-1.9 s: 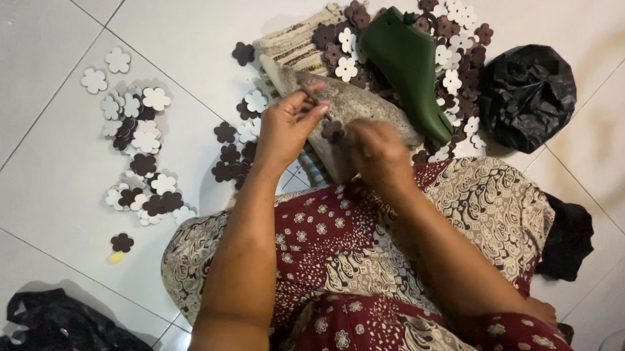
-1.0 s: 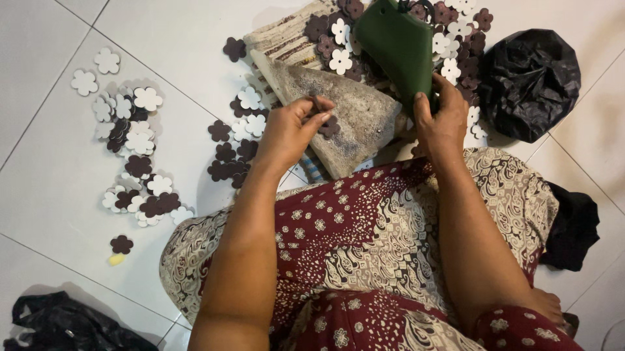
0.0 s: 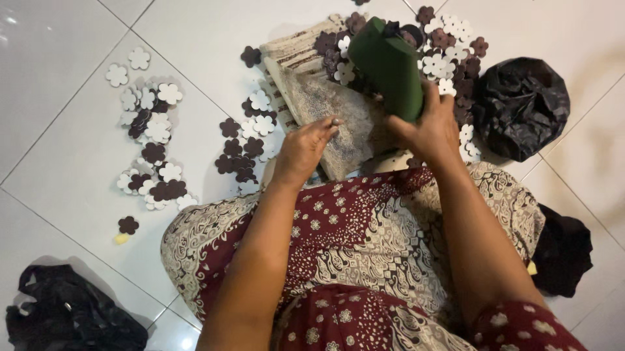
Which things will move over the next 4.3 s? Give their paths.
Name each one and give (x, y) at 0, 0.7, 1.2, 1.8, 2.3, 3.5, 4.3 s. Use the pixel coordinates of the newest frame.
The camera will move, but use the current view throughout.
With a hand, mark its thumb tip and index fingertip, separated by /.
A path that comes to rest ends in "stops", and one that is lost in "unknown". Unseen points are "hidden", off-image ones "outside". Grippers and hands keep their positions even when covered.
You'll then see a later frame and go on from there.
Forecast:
green plastic shoe last: (389, 66) (366, 133) (348, 134) (380, 112) (430, 97) (408, 99) (367, 128)
metal nail punch: (334, 123) hidden hidden (320, 125) (312, 117) (334, 122) hidden
left hand: (335, 133)/(337, 123) (332, 131)/(338, 121) (305, 130)/(315, 113) (323, 132)/(328, 112) (313, 116)/(320, 107) (333, 120)/(338, 112) (336, 130)/(336, 122)
right hand: (389, 124)/(425, 80) (377, 183)/(406, 124) (360, 185)/(392, 130) (374, 170)/(408, 131) (416, 144)/(427, 133) (398, 163)/(429, 125) (371, 193)/(403, 139)

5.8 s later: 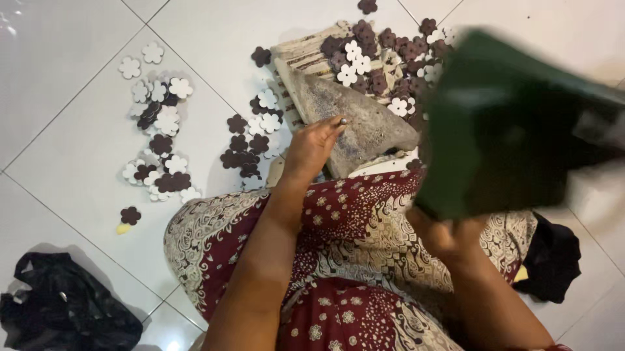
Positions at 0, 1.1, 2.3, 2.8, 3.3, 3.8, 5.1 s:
green plastic shoe last: (493, 127) (349, 92) (349, 92) (349, 92) (349, 92) (349, 92) (381, 91)
metal nail punch: (341, 123) (343, 128) (241, 63) (268, 74) (290, 81) (316, 102) (329, 116)
brown flower cutout: hidden hidden hidden hidden (345, 126) (337, 136) (336, 135)
left hand: (340, 132)/(341, 134) (352, 134)/(355, 124) (242, 64)/(240, 43) (273, 75)/(274, 58) (295, 84)/(303, 79) (325, 109)/(326, 106) (334, 122)/(340, 114)
right hand: (411, 210)/(446, 169) (361, 138)/(369, 128) (400, 98)/(416, 81) (278, 141)/(273, 129) (353, 129)/(352, 115) (345, 136)/(344, 126) (376, 153)/(412, 112)

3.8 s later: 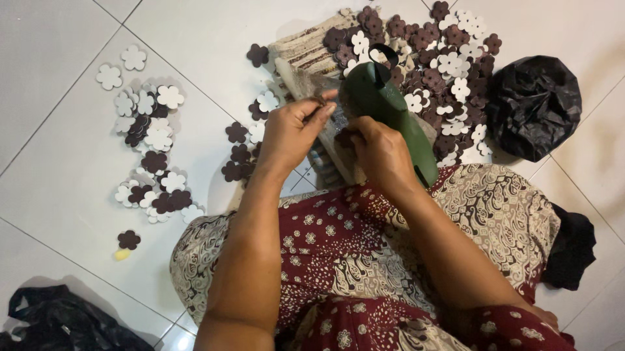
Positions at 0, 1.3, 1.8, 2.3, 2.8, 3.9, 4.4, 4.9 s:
green plastic shoe last: (386, 112) (406, 98) (405, 97) (405, 99) (424, 110) (529, 160) (458, 152) (402, 157)
metal nail punch: (320, 101) (335, 115) (337, 117) (348, 123) (356, 126) (349, 121) (349, 121) hidden
left hand: (331, 109)/(331, 105) (341, 122)/(347, 113) (345, 123)/(351, 114) (351, 133)/(357, 125) (356, 130)/(357, 121) (345, 126)/(343, 138) (348, 127)/(351, 121) (343, 131)/(346, 127)
right hand: (353, 137)/(352, 125) (385, 151)/(423, 106) (385, 150)/(423, 105) (379, 152)/(426, 103) (392, 157)/(439, 103) (392, 200)/(409, 172) (402, 195)/(444, 134) (384, 198)/(415, 134)

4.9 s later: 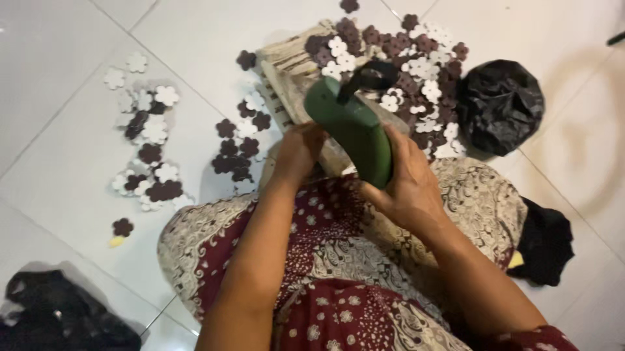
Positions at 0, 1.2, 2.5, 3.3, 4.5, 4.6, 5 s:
green plastic shoe last: (352, 127) (361, 107) (358, 91) stops
metal nail punch: hidden hidden (298, 93) (224, 74) (296, 94) (300, 98) (305, 103)
brown flower cutout: hidden (330, 128) (349, 138) hidden hidden hidden hidden
left hand: (327, 131)/(330, 127) (319, 137)/(328, 129) (304, 96)/(307, 86) (232, 76)/(227, 60) (309, 102)/(313, 98) (313, 104)/(316, 97) (316, 114)/(318, 104)
right hand: (362, 189)/(387, 128) (363, 171)/(396, 114) (358, 145)/(361, 133) (260, 119)/(251, 101) (344, 137)/(345, 121) (339, 138)/(340, 124) (336, 135)/(335, 122)

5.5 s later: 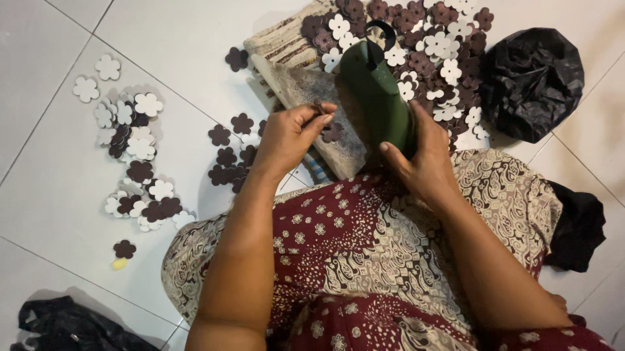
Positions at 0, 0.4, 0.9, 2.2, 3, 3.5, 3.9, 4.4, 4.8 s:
green plastic shoe last: (377, 98) (378, 97) (378, 96) (364, 147) (355, 155) (358, 143) (447, 127) (370, 150) (359, 145)
metal nail punch: (318, 109) (322, 111) (327, 116) hidden hidden hidden (339, 115) hidden hidden
left hand: (331, 118)/(334, 107) (332, 117)/(337, 106) (332, 125)/(338, 115) (332, 130)/(337, 121) (332, 130)/(336, 120) (334, 128)/(335, 120) (338, 125)/(337, 127) (333, 127)/(332, 123) (333, 130)/(333, 125)
right hand: (382, 148)/(416, 99) (381, 148)/(414, 103) (381, 148)/(413, 104) (375, 197)/(399, 126) (370, 193)/(393, 121) (373, 194)/(399, 128) (402, 203)/(424, 146) (379, 201)/(409, 126) (372, 191)/(395, 123)

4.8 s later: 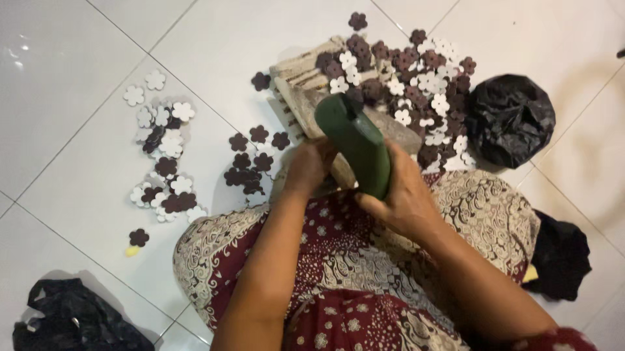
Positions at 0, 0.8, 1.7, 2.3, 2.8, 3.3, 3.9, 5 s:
green plastic shoe last: (355, 141) (380, 125) (380, 125) (380, 125) (380, 125) (380, 125) (377, 119) (397, 111)
metal nail punch: hidden (334, 141) (283, 133) (255, 105) (262, 104) (308, 118) (326, 132) (334, 138)
brown flower cutout: hidden (346, 149) (376, 143) hidden hidden hidden hidden hidden
brown flower cutout: (280, 140) (280, 140) (279, 141) (279, 141) (282, 152) (335, 148) stops
left hand: (337, 149)/(337, 146) (339, 146)/(339, 137) (289, 133)/(289, 123) (263, 106)/(260, 95) (268, 104)/(265, 93) (317, 124)/(318, 117) (333, 141)/(336, 136) (338, 145)/(341, 138)
right hand: (369, 201)/(390, 141) (358, 159)/(370, 140) (390, 149)/(399, 129) (285, 162)/(279, 145) (293, 160)/(285, 151) (343, 141)/(338, 130) (367, 177)/(403, 126) (375, 174)/(421, 123)

